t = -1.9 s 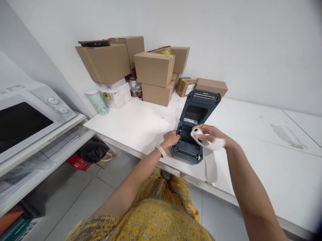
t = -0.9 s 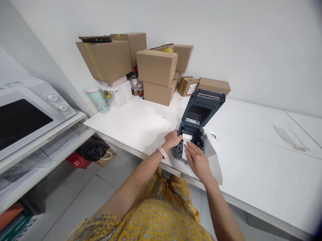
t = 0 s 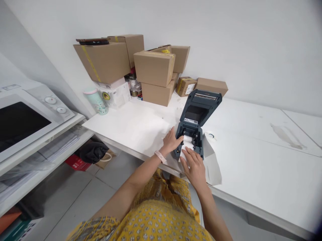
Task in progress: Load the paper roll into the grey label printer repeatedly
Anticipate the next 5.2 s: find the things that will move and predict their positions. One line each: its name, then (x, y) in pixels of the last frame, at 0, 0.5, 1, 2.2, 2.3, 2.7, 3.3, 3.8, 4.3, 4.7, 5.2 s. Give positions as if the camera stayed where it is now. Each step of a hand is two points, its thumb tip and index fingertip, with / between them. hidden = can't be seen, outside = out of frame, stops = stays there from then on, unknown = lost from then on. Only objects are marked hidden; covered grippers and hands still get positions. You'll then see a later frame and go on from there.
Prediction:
grey label printer: (191, 130) (192, 130) (192, 135) (192, 135) (191, 136) (192, 139) (192, 138) (191, 138) (194, 135) (193, 130) (193, 129)
left hand: (183, 138)/(176, 130) (185, 151)/(177, 137) (187, 158)/(175, 140) (185, 147)/(176, 136) (185, 146)/(176, 136) (185, 162)/(184, 168) (186, 161)/(186, 169) (175, 146)/(175, 138) (182, 128)/(180, 119) (182, 138)/(179, 125) (179, 137)/(177, 123)
right hand: (182, 158)/(180, 150) (224, 108)/(223, 99) (207, 138)/(207, 126) (198, 138)/(192, 140) (200, 138)/(192, 140) (214, 150)/(203, 144) (203, 145)/(192, 145) (195, 152)/(195, 144) (212, 126)/(228, 112) (213, 114)/(219, 107) (185, 139)/(184, 135)

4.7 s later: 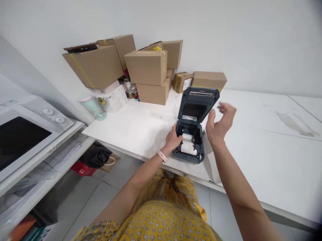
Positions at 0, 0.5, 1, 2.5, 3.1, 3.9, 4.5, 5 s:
small white paper roll: (187, 137) (186, 137) (248, 138) (221, 153) stops
large white paper roll: (211, 132) (211, 132) (211, 132) (197, 127) (186, 134) stops
left hand: (180, 137)/(176, 123) (178, 136)/(175, 121) (177, 136)/(174, 122) (177, 136)/(174, 122) (177, 135)/(173, 122) (189, 139)/(190, 129) (196, 158)/(196, 146) (198, 165)/(198, 149)
right hand: (209, 110)/(215, 101) (184, 137)/(182, 133) (235, 143)/(236, 134) (193, 131)/(191, 124) (186, 140)/(184, 130) (180, 164)/(181, 150) (178, 166)/(181, 155) (191, 174)/(185, 163)

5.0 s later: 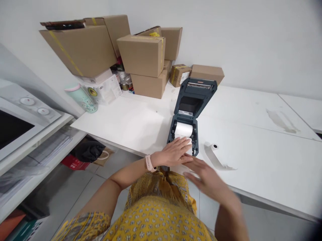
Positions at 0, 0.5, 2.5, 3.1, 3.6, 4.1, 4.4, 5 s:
grey label printer: (186, 120) (185, 121) (185, 129) (184, 134) stops
right hand: (185, 169)/(180, 158) (208, 69)/(201, 78) (185, 134)/(183, 122) (196, 150)/(194, 137) (191, 148)/(187, 139) (182, 141)/(183, 139) (191, 150)/(191, 141) (192, 157)/(193, 141)

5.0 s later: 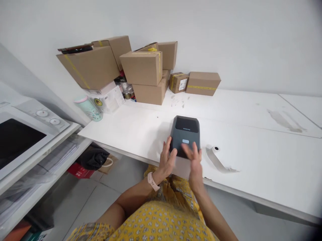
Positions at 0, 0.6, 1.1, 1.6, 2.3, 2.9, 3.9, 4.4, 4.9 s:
grey label printer: (185, 137) (184, 138) (186, 137) (187, 125) (187, 125) (185, 129) stops
small white paper roll: (216, 149) (216, 149) (216, 149) (216, 149) (216, 149) (216, 149) (216, 149) (216, 149) (230, 146)
large white paper roll: hidden hidden hidden (184, 133) (183, 133) (217, 136) (205, 137) stops
left hand: (175, 148)/(172, 137) (172, 149)/(168, 138) (169, 145)/(169, 135) (174, 134)/(173, 126) (172, 134)/(174, 129) (175, 135)/(174, 117) unknown
right hand: (192, 160)/(193, 144) (199, 159)/(201, 150) (202, 156)/(205, 144) (201, 102)/(212, 93) (179, 139)/(175, 129) (214, 138)/(213, 120) (205, 141)/(207, 127) (219, 154)/(213, 144) (226, 148)/(215, 144)

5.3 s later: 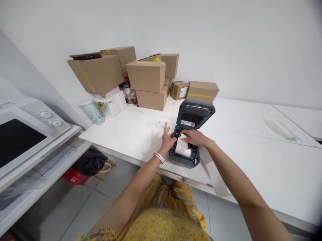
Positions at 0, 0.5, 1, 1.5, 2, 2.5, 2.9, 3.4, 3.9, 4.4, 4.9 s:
small white paper roll: (183, 138) (192, 144) (190, 129) (194, 119) (195, 118) (188, 134) (184, 138) (184, 140) stops
left hand: (177, 139)/(166, 123) (175, 140)/(171, 126) (176, 140)/(171, 126) (176, 140)/(171, 126) (176, 140)/(171, 126) (176, 140)/(170, 126) (177, 140)/(172, 128) stops
right hand: (183, 138)/(181, 135) (196, 149)/(187, 145) (191, 134)/(185, 130) (193, 120)/(193, 117) (195, 120)/(195, 117) (185, 137)/(183, 134) (180, 142)/(180, 138) (189, 146)/(180, 141) (185, 156)/(177, 152) (183, 159)/(176, 153) (185, 160)/(177, 153)

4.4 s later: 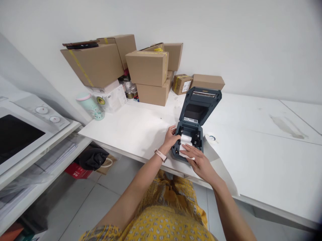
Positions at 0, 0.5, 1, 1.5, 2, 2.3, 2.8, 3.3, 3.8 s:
grey label printer: (191, 127) (191, 127) (191, 127) (191, 127) (191, 128) (192, 130) (189, 140) stops
left hand: (180, 137)/(176, 126) (181, 137)/(176, 126) (182, 137)/(176, 127) (184, 137)/(176, 126) (185, 91)/(181, 88) (190, 159)/(193, 152) (182, 158)/(183, 149) (189, 144)/(187, 134) (177, 157)/(176, 161)
right hand: (187, 158)/(179, 152) (188, 159)/(180, 151) (188, 159)/(180, 153) (186, 169)/(180, 159) (232, 91)/(222, 91) (237, 105)/(216, 101) (203, 152)/(200, 145) (199, 150)/(205, 138) (200, 152)/(194, 145)

